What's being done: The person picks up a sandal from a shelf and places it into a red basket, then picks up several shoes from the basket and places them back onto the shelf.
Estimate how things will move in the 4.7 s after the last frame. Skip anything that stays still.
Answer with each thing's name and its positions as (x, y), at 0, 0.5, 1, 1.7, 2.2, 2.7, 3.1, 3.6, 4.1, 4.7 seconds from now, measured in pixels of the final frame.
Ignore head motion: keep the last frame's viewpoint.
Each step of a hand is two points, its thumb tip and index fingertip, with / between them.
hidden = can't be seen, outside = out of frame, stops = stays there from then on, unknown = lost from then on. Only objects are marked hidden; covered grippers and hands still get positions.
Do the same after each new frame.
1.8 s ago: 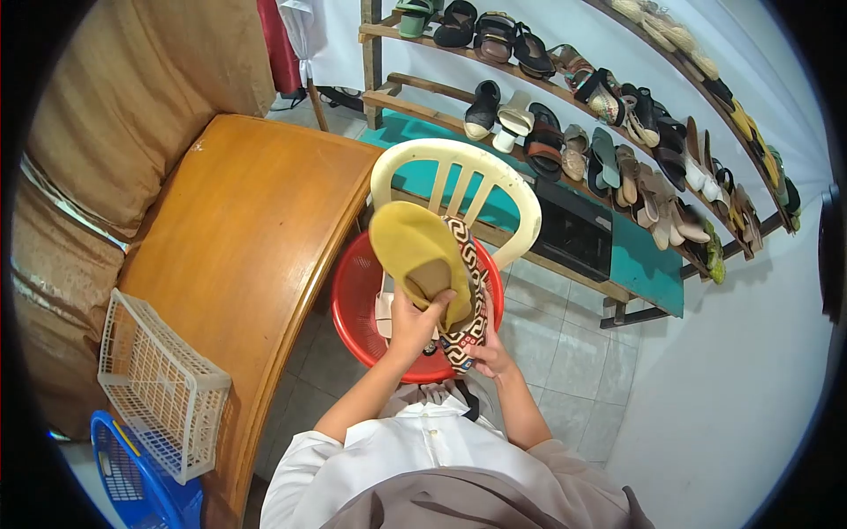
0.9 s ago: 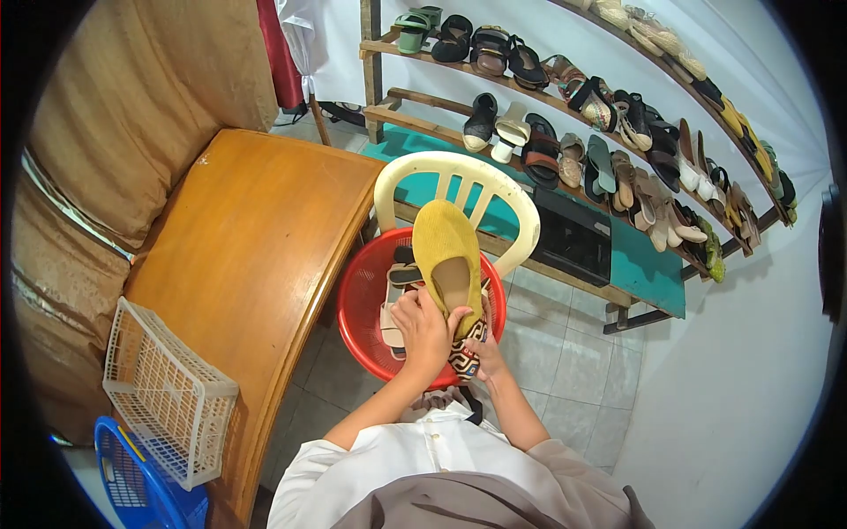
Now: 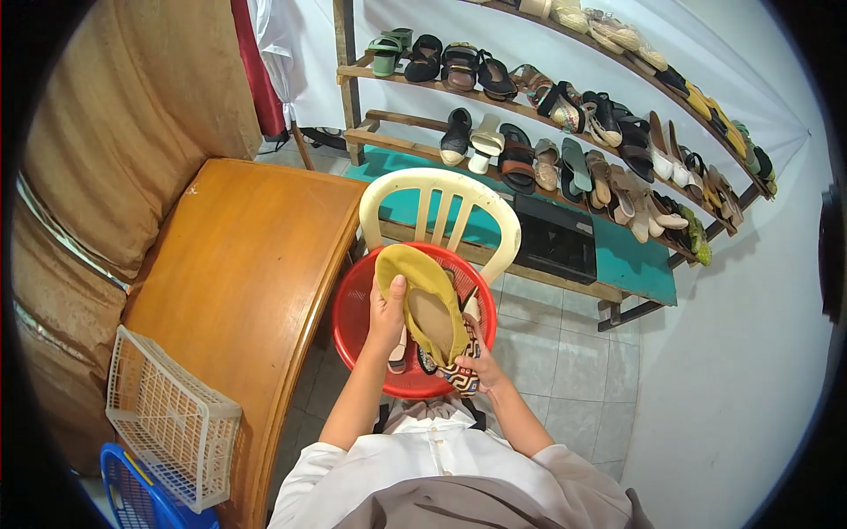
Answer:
mustard yellow flat shoe: (423, 302) (425, 276) (438, 210) (429, 109) (432, 97) (433, 115) stops
geometric patterned flat shoe: (458, 364) (442, 365) (449, 310) (422, 173) (424, 138) stops
left hand: (400, 277)/(401, 261) (438, 310)/(425, 294) (448, 270)/(434, 258) (419, 145)/(417, 157) (421, 116)/(421, 122) (426, 119)/(422, 126) (427, 121)/(419, 126) (424, 124)/(409, 125) (418, 244)/(414, 244) (409, 336)/(408, 338)
right hand: (458, 362)/(461, 315) (436, 351)/(448, 317) (444, 280)/(450, 264) (450, 174)/(456, 160) (467, 177)/(467, 166) (477, 181)/(475, 173) (469, 189)/(466, 181) (464, 191)/(460, 186) (461, 240)/(463, 238) (485, 311)/(486, 311)

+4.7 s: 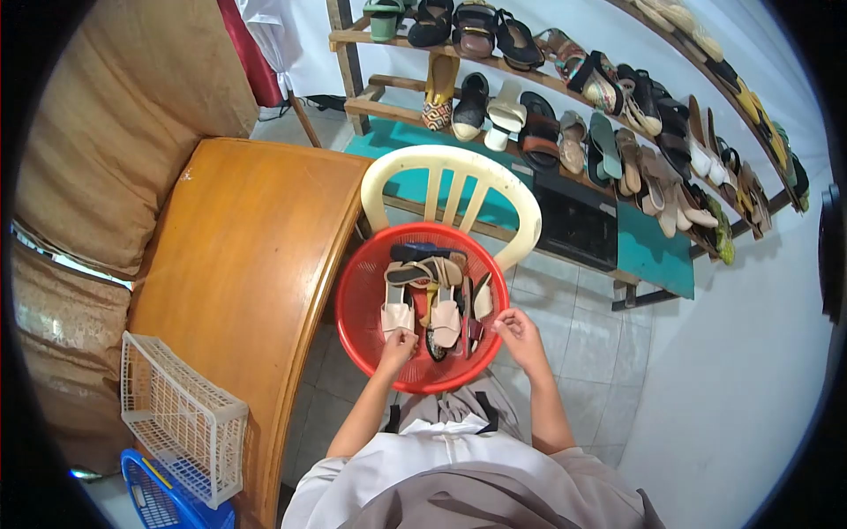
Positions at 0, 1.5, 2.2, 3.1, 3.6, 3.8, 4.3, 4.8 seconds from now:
cream slide with round emblem: (483, 299) (472, 298) (430, 303) (426, 419) (426, 396) (406, 372) (316, 268) (340, 224)
maroon slide with black buckle: (470, 327) (471, 341) (472, 358) (494, 416) (496, 407) (479, 390) (367, 324) (364, 289)
left hand: (415, 336)/(414, 338) (471, 319)/(468, 320) (452, 352)/(453, 334) (356, 444)/(388, 376) (362, 394)/(397, 366) (345, 360)/(376, 342) (292, 269)/(323, 257) (317, 232)/(338, 221)
right hand: (497, 323)/(498, 322) (526, 332)/(528, 328) (474, 379)/(483, 338) (519, 415)/(496, 386) (520, 406)/(500, 377) (509, 386)/(484, 358) (385, 328)/(390, 305) (380, 308)/(387, 291)

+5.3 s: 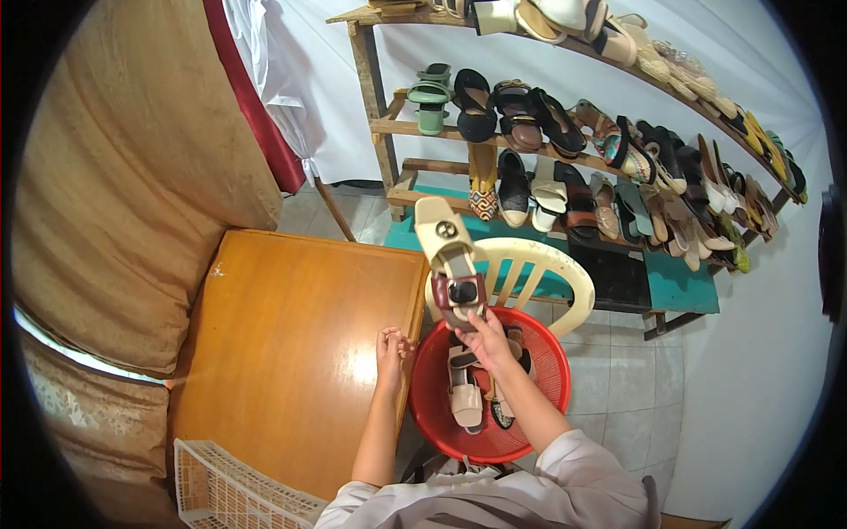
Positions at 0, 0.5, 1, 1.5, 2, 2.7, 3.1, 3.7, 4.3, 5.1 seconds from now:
cream slide with round emblem: (445, 235) (445, 174) (449, 162) stops
maroon slide with black buckle: (461, 292) (448, 211) (447, 190) stops
right hand: (472, 311)/(467, 304) (453, 226)/(452, 228) (446, 202)/(449, 203) (446, 198)/(445, 201) (472, 264)/(466, 265) (540, 416)/(539, 416) (542, 401)/(541, 402) (558, 393)/(557, 392) stops

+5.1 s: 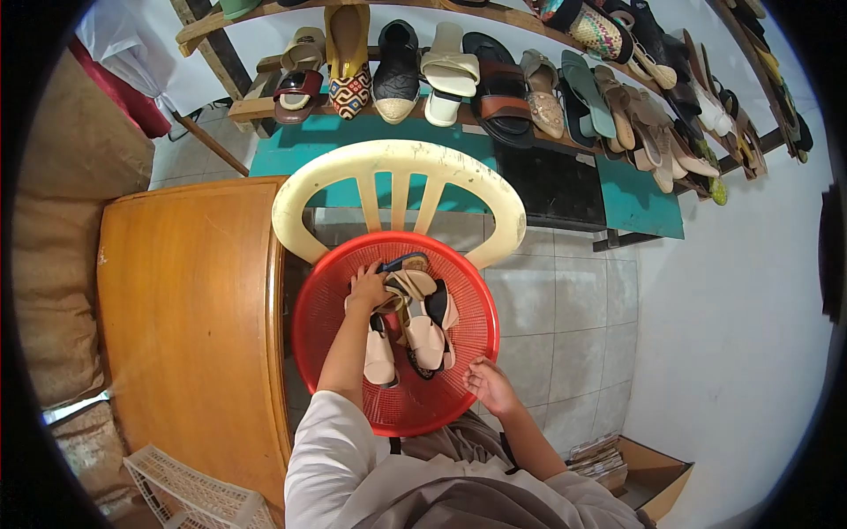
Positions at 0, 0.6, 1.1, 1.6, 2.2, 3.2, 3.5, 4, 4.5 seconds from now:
navy sandal with clear heel: (396, 267) (391, 273) (390, 284) (385, 292) (377, 310) (365, 366) (358, 368) (361, 372) (337, 367)
beige strappy sandal: (408, 287) (408, 287) (410, 306) (406, 312) (414, 304) (407, 330) (411, 324) (405, 340) (389, 342)
left hand: (390, 296)/(388, 273) (390, 297)/(389, 279) (389, 307)/(385, 290) (392, 328)/(383, 314) (421, 376)/(407, 358) (357, 436)/(341, 403) (349, 448)/(331, 412) (356, 446)/(343, 410) (328, 446)/(312, 410)
right hand: (475, 366)/(475, 365) (472, 364)/(472, 364) (475, 366)/(475, 366) (465, 373)/(463, 371) (412, 414)/(438, 341) (430, 484)/(427, 403) (424, 484)/(434, 395) (426, 443)/(407, 407) (399, 437)/(380, 408)

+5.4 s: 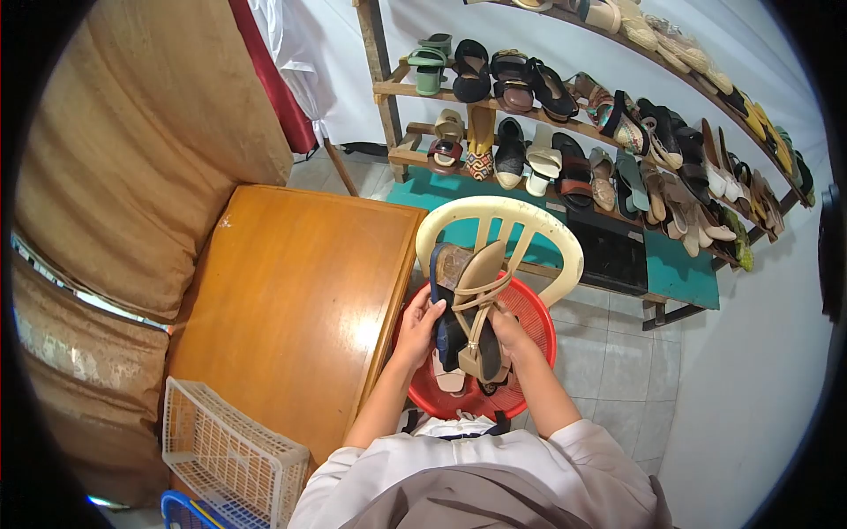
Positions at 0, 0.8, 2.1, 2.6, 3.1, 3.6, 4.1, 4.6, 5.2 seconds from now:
navy sandal with clear heel: (445, 304) (427, 260) (398, 178) (404, 157) (405, 146) (405, 150) (411, 151) stops
beige strappy sandal: (480, 304) (450, 260) (397, 147) (408, 133) stops
left hand: (443, 303)/(444, 284) (451, 310)/(416, 260) (398, 151)/(404, 158) (411, 130)/(414, 140) (412, 117)/(415, 125) (412, 121)/(415, 131) (405, 127)/(403, 132) (389, 158)/(387, 158) (434, 333)/(433, 329)
right hand: (476, 299)/(470, 294) (449, 244)/(437, 254) (393, 172)/(416, 173) (400, 145)/(409, 146) (402, 132)/(412, 134) (403, 131)/(415, 136) (400, 136)/(413, 141) (416, 164)/(421, 163) (513, 358)/(514, 357)

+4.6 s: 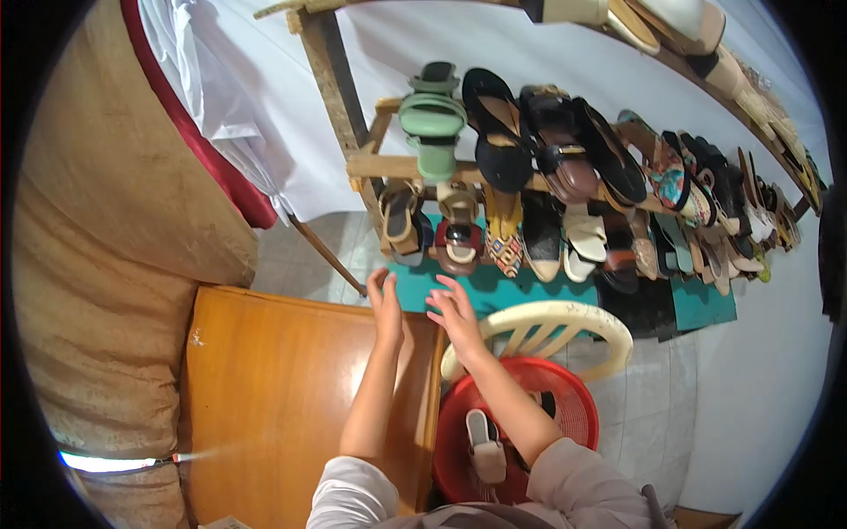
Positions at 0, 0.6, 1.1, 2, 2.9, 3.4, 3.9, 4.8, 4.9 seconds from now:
pale pink mule with grey insole: hidden (536, 434) (533, 431) (502, 484) (480, 490) (502, 493) (535, 480) (580, 477) (581, 481)
pale pink mule with black sole: hidden (552, 416) (552, 416) (551, 431) (529, 435) (535, 424) (542, 434) (589, 438) (591, 442)
left hand: (390, 276)/(385, 268) (481, 463)/(479, 461) (486, 508)/(485, 508) (503, 487)/(492, 480) (482, 495)/(477, 488) (500, 498)/(493, 491) (542, 499)/(521, 477) (575, 493)/(564, 476) (577, 496)/(565, 479)
right hand: (437, 294)/(438, 280) (558, 448)/(558, 444) (533, 451)/(548, 433) (541, 454)/(546, 442) (539, 443)/(545, 435) (529, 447)/(528, 439) (547, 468)/(540, 448) (573, 478)/(574, 449) (575, 483)/(576, 453)

